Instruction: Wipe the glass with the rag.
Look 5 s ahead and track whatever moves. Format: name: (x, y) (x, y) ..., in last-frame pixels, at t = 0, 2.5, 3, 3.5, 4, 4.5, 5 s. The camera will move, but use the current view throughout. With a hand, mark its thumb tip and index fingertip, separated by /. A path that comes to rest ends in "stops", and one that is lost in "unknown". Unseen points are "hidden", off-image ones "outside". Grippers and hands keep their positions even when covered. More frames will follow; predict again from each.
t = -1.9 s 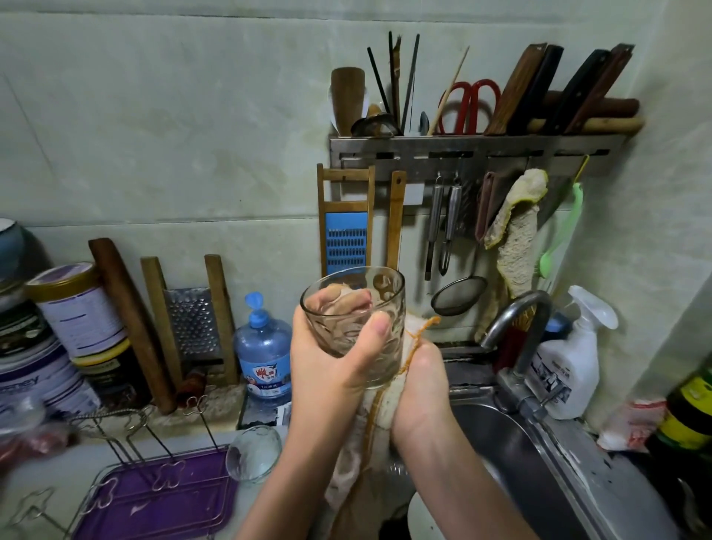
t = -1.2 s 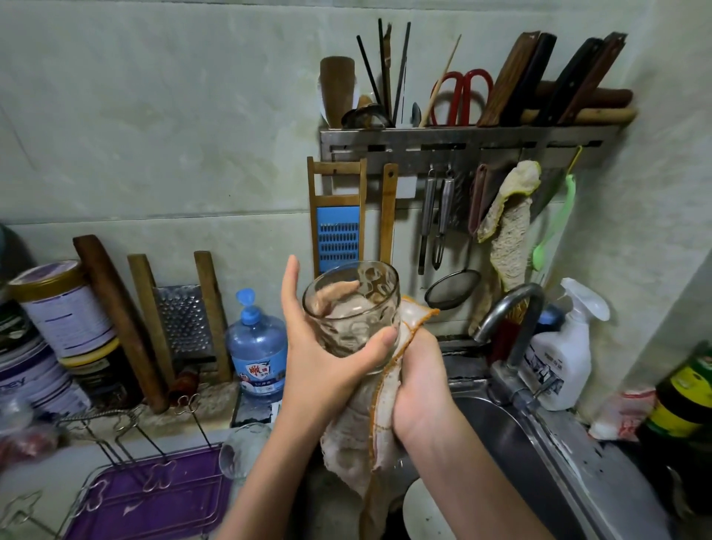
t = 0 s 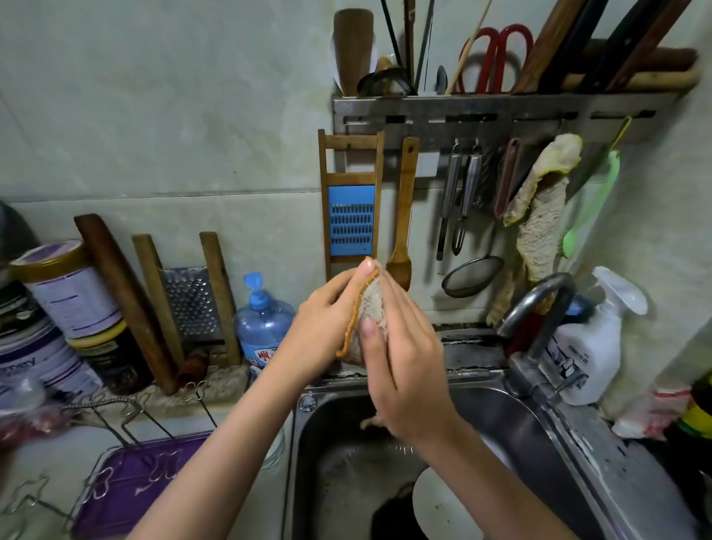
clear dimpled drinking glass: hidden (407, 316) (422, 313) (395, 376) (383, 339) (375, 354) (377, 332)
beige rag with orange trim: (367, 323) hidden hidden (414, 346) (418, 401) (422, 406) (402, 364)
left hand: (385, 263)/(393, 267) (441, 316)/(432, 279) (468, 356)/(421, 275) (436, 342)/(414, 308) (421, 401)/(402, 308) (411, 380)/(399, 303) (352, 297)/(385, 313)

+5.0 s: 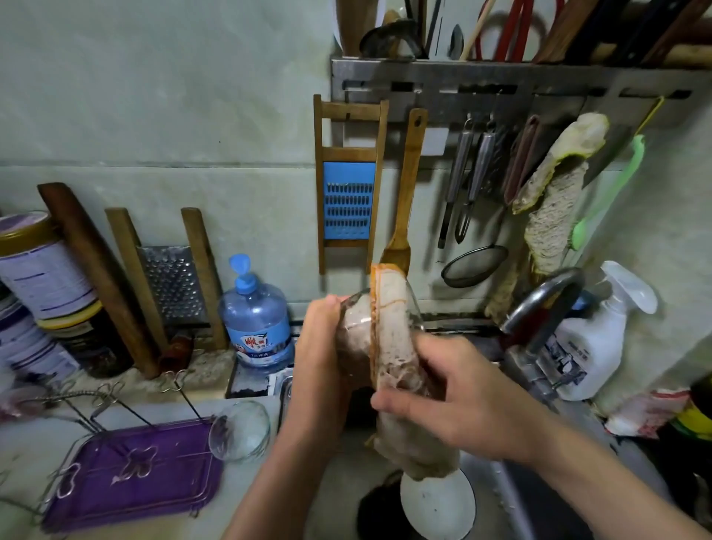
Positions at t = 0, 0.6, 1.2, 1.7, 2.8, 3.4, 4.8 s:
clear dimpled drinking glass: (373, 331) (371, 340) (351, 331) (355, 327) (343, 330) (368, 312) (348, 314)
beige rag with orange trim: (400, 373) (378, 373) (350, 377) (355, 380) (354, 371) (355, 369) (342, 400)
left hand: (346, 290)/(383, 309) (340, 308)/(384, 333) (324, 310)/(367, 336) (321, 297)/(356, 311) (326, 296)/(363, 320) (337, 280)/(359, 286) (319, 274)/(328, 284)
right hand: (365, 392)/(366, 376) (360, 393)/(339, 375) (329, 407)/(331, 378) (351, 367)/(336, 350) (348, 389)/(350, 366) (332, 354)/(337, 342) (321, 372)/(318, 343)

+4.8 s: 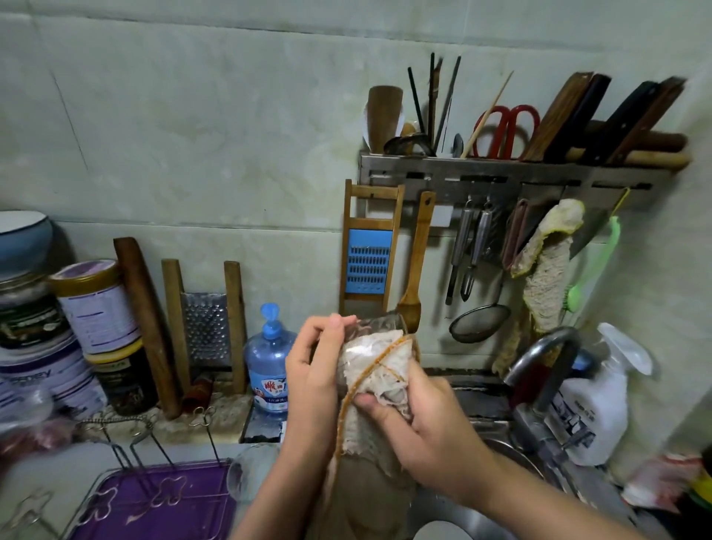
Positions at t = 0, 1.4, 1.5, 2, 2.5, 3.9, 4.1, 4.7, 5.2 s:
clear dimpled drinking glass: (374, 351) (350, 361) (341, 359) (369, 373) (376, 418) (360, 431) (361, 448) (363, 434) (358, 425)
beige rag with orange trim: (369, 418) (367, 435) (363, 428) (370, 402) (374, 489) (355, 467) (360, 478) (351, 466) (353, 453)
left hand: (353, 317)/(358, 326) (306, 337)/(330, 316) (306, 343)/(331, 327) (354, 325)/(366, 338) (357, 375)/(366, 381) (345, 397)/(354, 405) (356, 406)/(363, 417) (351, 392)/(364, 404) (339, 385)/(355, 397)
right hand: (354, 394)/(352, 371) (352, 422)/(337, 370) (339, 415)/(327, 361) (375, 394)/(383, 407) (379, 443)/(379, 450) (340, 475)/(331, 461) (361, 481)/(338, 465) (354, 484)/(337, 459) (325, 471)/(313, 431)

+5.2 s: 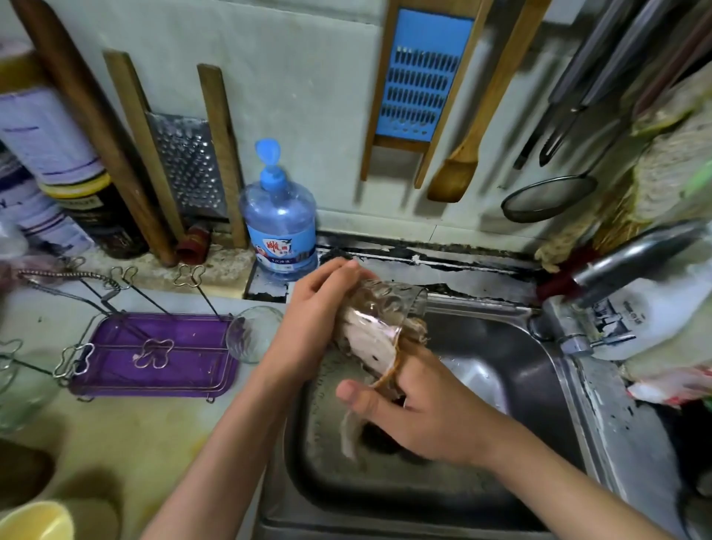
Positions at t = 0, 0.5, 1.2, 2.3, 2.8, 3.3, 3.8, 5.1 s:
clear dimpled drinking glass: (380, 318) (387, 337) (394, 311) (394, 305) (393, 327) (401, 320) (385, 317) (377, 344)
beige rag with orange trim: (373, 356) (378, 382) (382, 392) (385, 360) (391, 347) (387, 377) (376, 395) (376, 378)
left hand: (359, 267)/(380, 284) (384, 289)/(396, 301) (369, 268)/(386, 281) (366, 254)/(384, 270) (385, 260)/(401, 282) (379, 276)/(395, 282) (362, 282)/(376, 266) (363, 290)/(392, 326)
right hand: (334, 376)/(320, 322) (339, 439)/(320, 395) (393, 318)/(359, 301) (374, 351)/(364, 307) (393, 366)/(375, 339) (374, 369)/(362, 349) (374, 359)/(366, 351) (358, 407)/(357, 367)

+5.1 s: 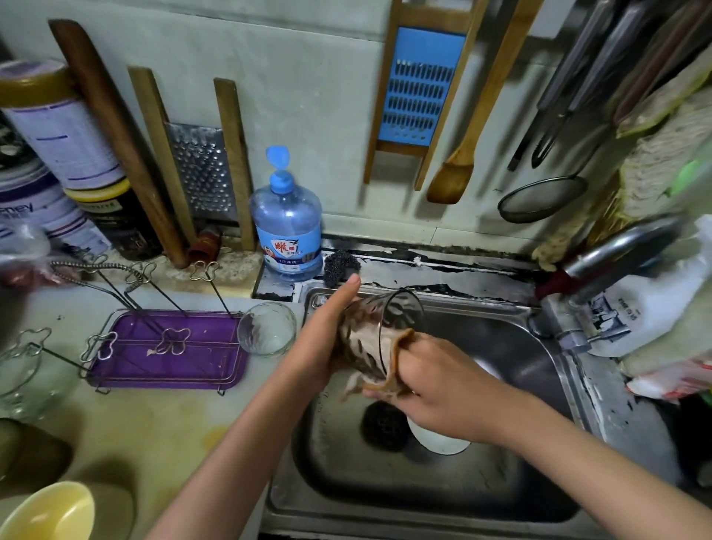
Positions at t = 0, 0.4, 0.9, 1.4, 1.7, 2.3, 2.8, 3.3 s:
clear dimpled drinking glass: (380, 331) (381, 311) (371, 256) (373, 268) (386, 285) (384, 285) (353, 282) (368, 295)
beige rag with orange trim: (380, 362) (410, 373) (404, 284) (388, 325) (372, 290) (408, 298) (391, 296) (402, 333)
left hand: (368, 280)/(395, 314) (393, 301)/(408, 326) (382, 246)/(409, 265) (392, 263)/(379, 254) (380, 274)/(386, 265) (424, 262)/(396, 257) (371, 253)/(363, 285) (381, 248)/(392, 277)
right hand: (364, 388)/(362, 353) (397, 333)/(391, 313) (385, 300)/(376, 251) (418, 248)/(373, 238) (444, 233)/(363, 240) (451, 246)/(401, 248) (353, 279)/(335, 289) (446, 231)/(372, 235)

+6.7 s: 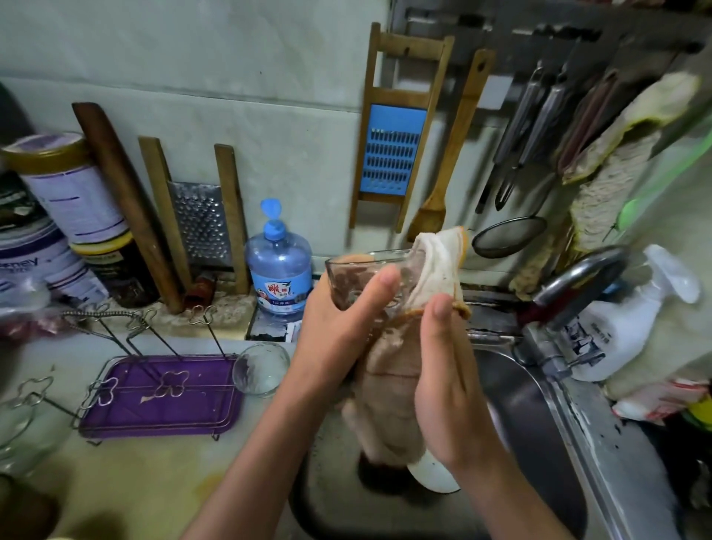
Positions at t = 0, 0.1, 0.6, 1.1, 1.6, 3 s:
clear dimpled drinking glass: (370, 292) (377, 293) (413, 300) (405, 322) hidden (291, 359)
beige rag with orange trim: (403, 351) (415, 319) (411, 369) (415, 392) (369, 307) (327, 420)
left hand: (400, 273)/(395, 287) (404, 288)/(394, 269) (421, 275)/(398, 284) (439, 345)/(419, 295) (399, 333)/(392, 301) (327, 394)/(299, 327)
right hand: (431, 296)/(375, 286) (449, 276)/(399, 250) (485, 250)/(409, 258) (445, 251)/(377, 270) (363, 299)/(342, 280) (332, 309)/(298, 314)

